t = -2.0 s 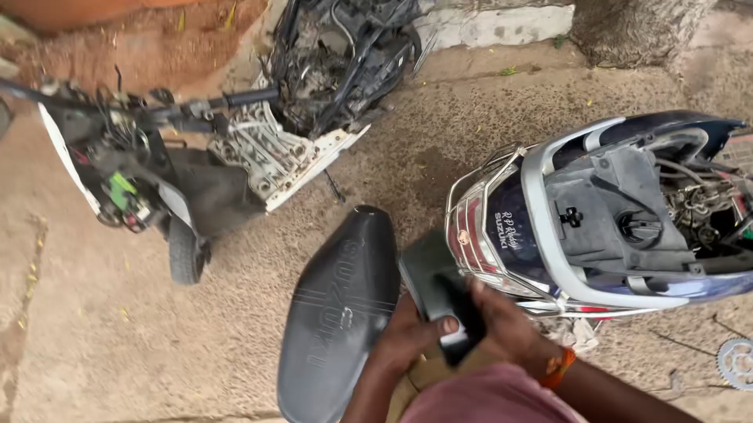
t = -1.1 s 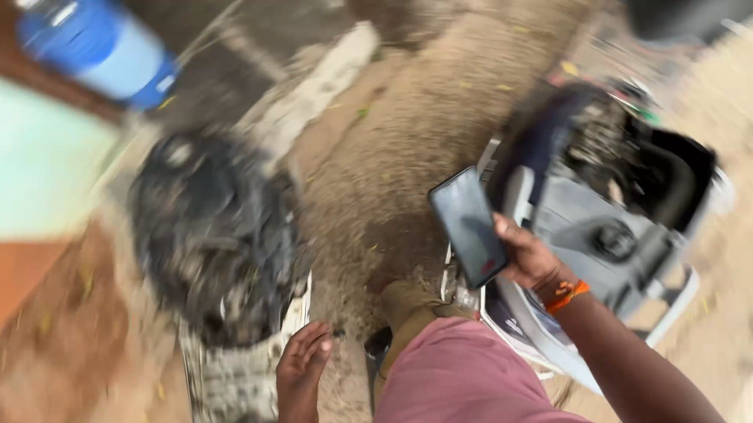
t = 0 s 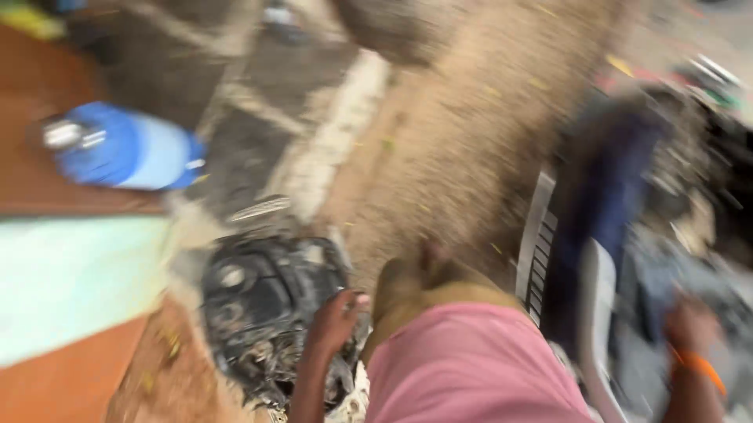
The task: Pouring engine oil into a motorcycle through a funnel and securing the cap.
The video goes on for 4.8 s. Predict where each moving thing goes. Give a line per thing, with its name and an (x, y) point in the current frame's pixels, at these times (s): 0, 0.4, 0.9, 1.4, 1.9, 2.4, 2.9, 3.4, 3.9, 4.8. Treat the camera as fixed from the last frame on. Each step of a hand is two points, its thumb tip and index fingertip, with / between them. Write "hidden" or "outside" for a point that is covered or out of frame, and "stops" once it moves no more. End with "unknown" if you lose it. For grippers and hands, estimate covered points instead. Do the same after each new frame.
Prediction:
black smartphone: (659, 294) hidden hidden hidden hidden (593, 221) stops
grey engine oil bottle: (280, 20) (280, 20) (280, 20) (275, 11) (352, 77) (445, 245) (595, 334) (666, 396) outside outside
black bottle cap: (279, 9) (279, 9) (279, 9) (277, 3) (383, 76) (486, 298) (630, 371) outside outside outside
left hand: (362, 299)/(357, 293) (335, 183)/(326, 189) (228, 123)/(228, 127) (223, 102)/(223, 108) (323, 48)/(343, 46) (477, 200)/(456, 222) (648, 278)/(663, 241) (674, 318)/(668, 334) outside/(721, 362) outside
right hand: (679, 304)/(677, 291) (523, 139)/(534, 133) (287, 40)/(288, 17) (273, 10)/(282, 6) (381, 74)/(391, 83) (493, 303)/(490, 304) (614, 402)/(644, 415) outside outside outside

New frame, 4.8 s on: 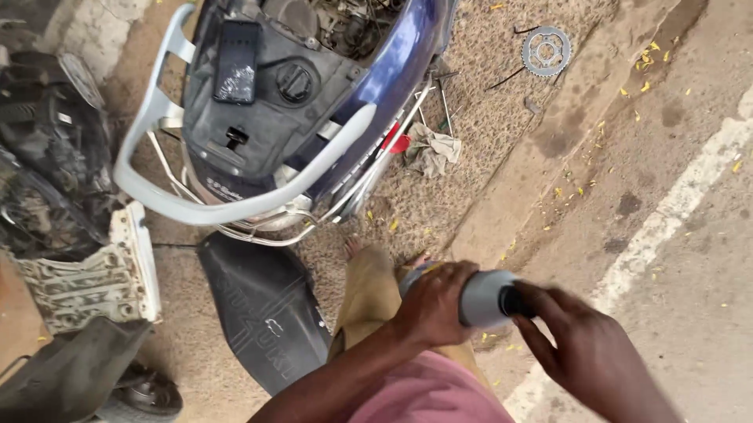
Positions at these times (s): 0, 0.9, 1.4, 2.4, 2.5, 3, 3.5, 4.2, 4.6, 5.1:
grey engine oil bottle: (461, 296) (500, 180) (512, 189) (421, 180) (420, 179) (414, 182) stops
black bottle cap: (514, 301) (606, 243) (552, 208) (491, 168) stops
green-handled screwdriver: hidden hidden (449, 124) (449, 124) (449, 124) (471, 100) (422, 163) (412, 177) stops
left hand: (477, 324)/(477, 268) (513, 201)/(483, 162) (529, 200)/(492, 175) (427, 189)/(412, 177) (429, 190)/(413, 174) (425, 191)/(409, 171) (425, 179)/(417, 165) stops
right hand: (525, 318)/(521, 277) (606, 264)/(597, 264) (619, 286)/(607, 286) (461, 134)/(465, 137) (453, 119)/(459, 127) (478, 95)/(474, 93) (426, 166)/(421, 163) (419, 175)/(411, 174) (418, 176)/(416, 174) (426, 180)/(430, 179)

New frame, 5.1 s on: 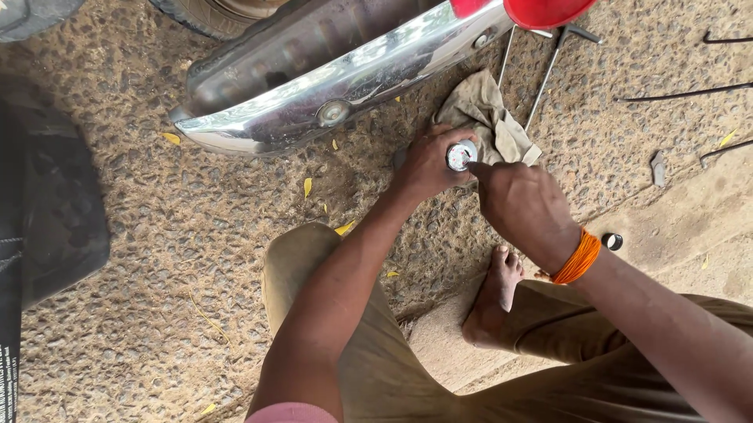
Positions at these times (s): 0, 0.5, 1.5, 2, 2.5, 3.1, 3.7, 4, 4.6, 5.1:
grey engine oil bottle: (456, 156) (457, 153) (469, 144) (464, 142) (481, 171) (603, 162) (551, 177) (566, 165) (610, 112) (635, 108)
green-handled screwdriver: (469, 163) (465, 167) (520, 176) (528, 185) stops
red plastic funnel: (547, 9) (547, 9) (547, 9) (547, 9) (547, 9) (547, 9) outside outside outside outside
left hand: (474, 184)/(472, 139) (485, 165)/(456, 129) (484, 175)/(482, 132) (488, 169)/(439, 119) (484, 207)/(502, 138) (619, 207)/(612, 92) outside outside outside outside
right hand: (494, 176)/(499, 180) (468, 193)/(461, 180) (518, 178)/(522, 163) (438, 159)/(479, 146) (453, 201)/(487, 163) (508, 185)/(661, 157) (506, 189)/(639, 150) (517, 176)/(661, 132) (555, 126)/(721, 11) (572, 128)/outside

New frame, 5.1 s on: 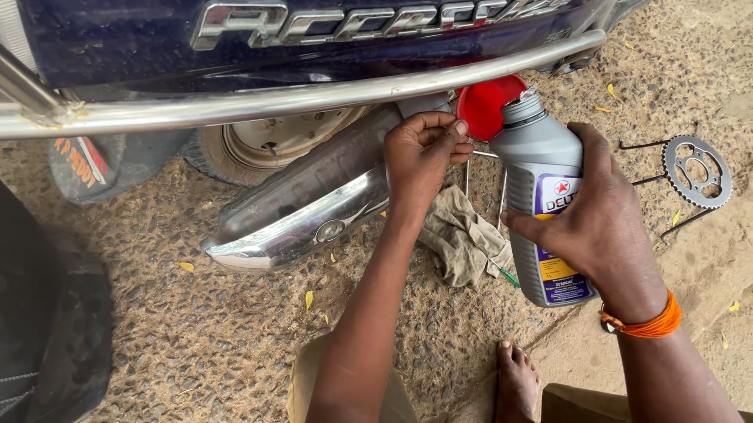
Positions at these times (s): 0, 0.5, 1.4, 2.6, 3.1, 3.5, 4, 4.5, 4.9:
grey engine oil bottle: (545, 202) (556, 202) (571, 201) (574, 199) stops
right hand: (508, 220)/(577, 124) (525, 212)/(581, 117) stops

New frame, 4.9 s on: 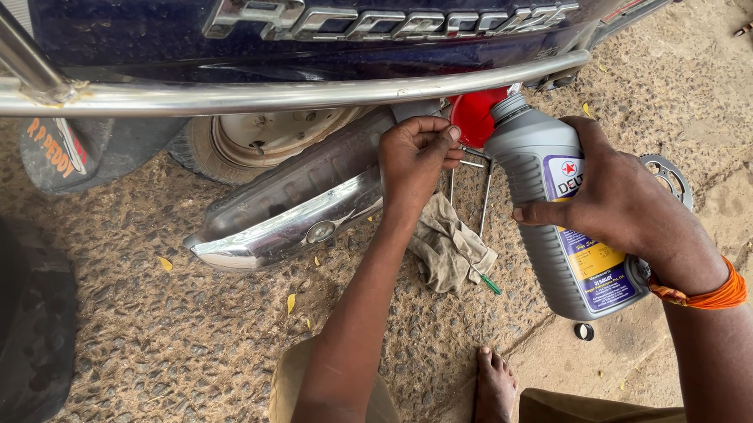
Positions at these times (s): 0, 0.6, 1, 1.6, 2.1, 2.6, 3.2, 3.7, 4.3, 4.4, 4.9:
grey engine oil bottle: (561, 206) (562, 205) (562, 205) (562, 206) (563, 205) (563, 205) (562, 204) (561, 204) (535, 211) (525, 222) (419, 289)
right hand: (517, 221)/(570, 138) (521, 222)/(574, 137) (520, 223)/(572, 136) (515, 220)/(573, 137) (522, 223)/(575, 134) (522, 224)/(570, 135) (519, 220)/(572, 135) (517, 220)/(575, 136) (500, 226)/(572, 146) (494, 230)/(582, 166) (405, 315)/(432, 265)

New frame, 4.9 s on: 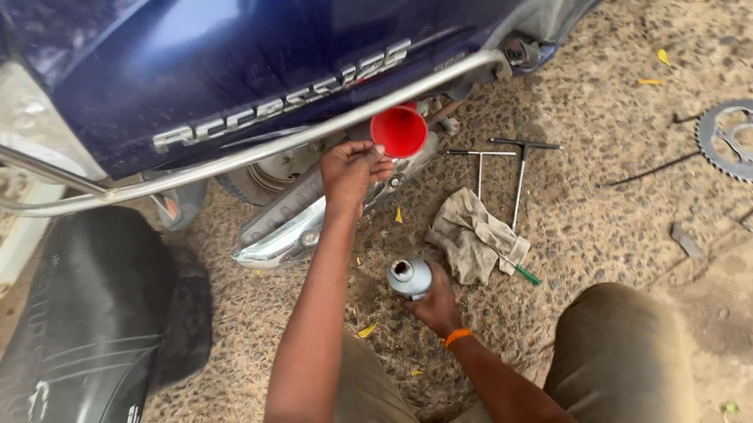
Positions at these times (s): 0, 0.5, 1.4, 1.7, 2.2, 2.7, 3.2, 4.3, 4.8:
grey engine oil bottle: (411, 280) (418, 291) (437, 228) (431, 220) (431, 222) (427, 219) (425, 221) (432, 223) (436, 220)
red plastic funnel: (399, 130) (396, 134) (413, 136) (413, 133) (409, 136) (402, 133) stops
right hand: (396, 302)/(424, 258) (425, 309)/(427, 271) (432, 255)/(452, 200) (421, 239)/(443, 198) (418, 234)/(445, 202) (413, 230)/(440, 204) (408, 224)/(435, 205) (418, 218)/(441, 209) (425, 212)/(439, 207)

